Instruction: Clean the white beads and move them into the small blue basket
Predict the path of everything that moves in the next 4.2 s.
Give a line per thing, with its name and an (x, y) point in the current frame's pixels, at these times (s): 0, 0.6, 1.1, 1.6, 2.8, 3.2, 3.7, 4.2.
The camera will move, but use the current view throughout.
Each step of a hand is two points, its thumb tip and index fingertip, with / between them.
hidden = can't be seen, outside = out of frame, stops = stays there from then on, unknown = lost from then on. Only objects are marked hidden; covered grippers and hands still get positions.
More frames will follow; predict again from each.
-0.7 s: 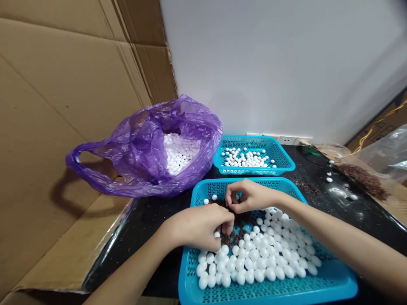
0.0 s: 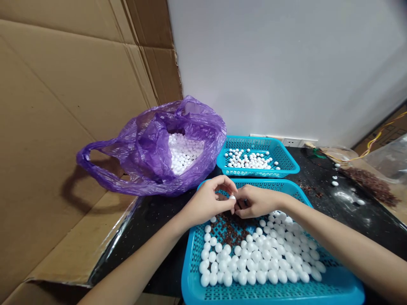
white bead: (232, 199) (228, 186) (227, 181) stops
left hand: (234, 201)/(235, 194) (230, 185)/(228, 181) (229, 179)/(225, 176) (228, 177)/(225, 176) (229, 178)/(221, 175) (228, 177)/(221, 174) (228, 178)/(222, 178) (230, 180)/(223, 180)
right hand: (241, 214)/(236, 216) (233, 220)/(232, 218) (233, 210)/(235, 207) (236, 198)/(236, 189) (234, 185)/(235, 183) (234, 182)/(234, 181) (234, 182)/(237, 178) (234, 184)/(230, 179)

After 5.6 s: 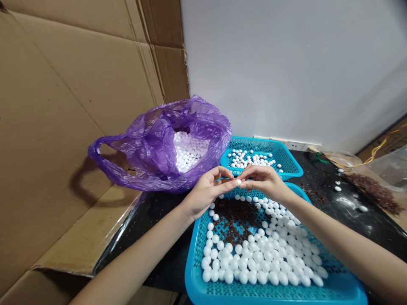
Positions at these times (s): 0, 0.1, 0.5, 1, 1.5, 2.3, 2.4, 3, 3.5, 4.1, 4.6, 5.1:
white bead: (238, 182) (239, 182) (239, 178) (241, 177) (239, 174) (236, 175) (237, 175) (240, 175) (240, 176) (238, 175) (239, 176) (249, 159)
left hand: (238, 183)/(232, 180) (238, 183)/(232, 180) (235, 177)/(231, 173) (233, 174)/(232, 172) (236, 179)/(236, 174) (234, 182)/(235, 173) (234, 182)/(237, 173) (233, 182)/(241, 175) (233, 183)/(242, 177) (233, 183)/(241, 178) (234, 182)/(240, 176) (233, 181)/(238, 169)
right hand: (241, 186)/(240, 181) (240, 186)/(240, 182) (239, 189)/(237, 175) (240, 184)/(240, 177) (241, 180)/(238, 173) (242, 178)/(234, 173) (242, 178)/(236, 173) (243, 177)/(239, 172) (243, 177)/(240, 175) (241, 179)/(239, 175) (242, 178)/(240, 174) (251, 161)/(253, 158)

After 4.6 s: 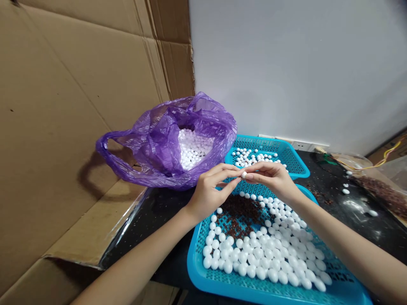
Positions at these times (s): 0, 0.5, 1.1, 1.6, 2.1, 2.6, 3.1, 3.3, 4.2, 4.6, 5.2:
white bead: (244, 175) (255, 157) hidden hidden hidden hidden hidden hidden hidden hidden hidden
white bead: hidden hidden hidden hidden hidden hidden (230, 244) (231, 243) (242, 181) (241, 173) (244, 177)
left hand: (239, 181)/(245, 175) (237, 179)/(243, 168) (234, 203)/(233, 205) (236, 224)/(231, 228) (236, 251)/(236, 244) (236, 258)/(229, 242) (231, 251)/(231, 247) (232, 249)/(233, 245) (245, 185)/(242, 174) (242, 176)/(246, 170) (244, 178)/(249, 172)
right hand: (247, 177)/(245, 172) (256, 159)/(258, 156) (242, 193)/(236, 194) (248, 226)/(242, 224) (244, 239)/(238, 232) (245, 237)/(240, 234) (250, 221)/(247, 221) (249, 212)/(246, 212) (251, 178)/(251, 175) (250, 184)/(253, 179) (249, 183)/(252, 181)

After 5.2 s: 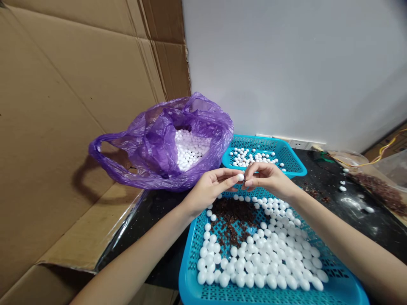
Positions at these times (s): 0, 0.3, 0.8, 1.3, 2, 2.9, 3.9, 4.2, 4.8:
left hand: (241, 179)/(246, 172) (241, 179)/(245, 176) (242, 181)/(245, 177) (242, 182)/(245, 178) (243, 182)/(245, 179) (238, 175)/(240, 172) (231, 169)/(230, 168) (238, 177)/(236, 177) (245, 188)/(243, 190)
right hand: (246, 184)/(249, 181) (246, 184)/(249, 182) (246, 185)/(252, 178) (245, 185)/(253, 178) (245, 185)/(252, 177) (243, 178)/(244, 176) (255, 155)/(255, 153) (241, 180)/(239, 183) (241, 199)/(239, 198)

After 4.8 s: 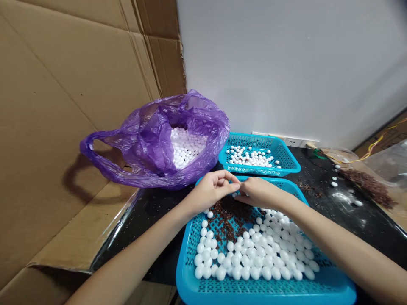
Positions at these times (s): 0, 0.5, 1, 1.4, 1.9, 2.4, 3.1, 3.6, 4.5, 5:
white bead: (233, 194) (230, 192) (231, 192) (231, 187) (236, 172) (239, 166) (242, 163) (238, 166) (235, 170) (234, 171)
left hand: (241, 185)/(239, 187) (231, 229)/(236, 233) (229, 236)/(235, 238) (233, 229)/(235, 235) (244, 214)/(244, 214) (244, 189)/(248, 189) (233, 172)/(236, 170) (232, 172)/(235, 170) (232, 172)/(225, 170) (232, 172)/(219, 174)
right hand: (237, 196)/(236, 195) (232, 196)/(230, 194) (233, 197)/(231, 194) (233, 191)/(232, 190) (237, 175)/(238, 171) (240, 169)/(239, 166) (244, 164)/(240, 163) (241, 169)/(235, 164) (239, 173)/(235, 167) (238, 173)/(234, 167)

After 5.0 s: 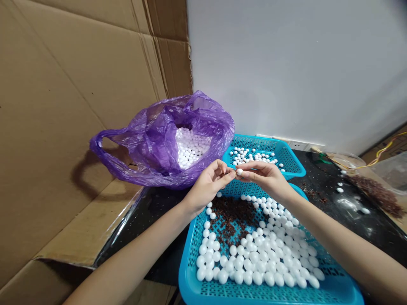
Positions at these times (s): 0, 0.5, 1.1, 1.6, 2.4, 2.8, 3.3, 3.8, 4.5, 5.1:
left hand: (237, 173)/(223, 175) (238, 173)/(227, 175) (239, 173)/(227, 176) (238, 174)/(229, 175) (233, 175)/(242, 170) (234, 173)/(239, 168) (241, 179)/(239, 178) (243, 181)/(239, 182) (240, 179)/(235, 177) (240, 180)/(240, 174)
right hand: (243, 175)/(239, 169) (243, 176)/(240, 169) (243, 177)/(239, 171) (242, 176)/(238, 171) (248, 170)/(246, 167) (246, 172)/(241, 167) (246, 179)/(243, 175) (245, 181)/(243, 177) (243, 180)/(243, 176) (245, 179)/(244, 173)

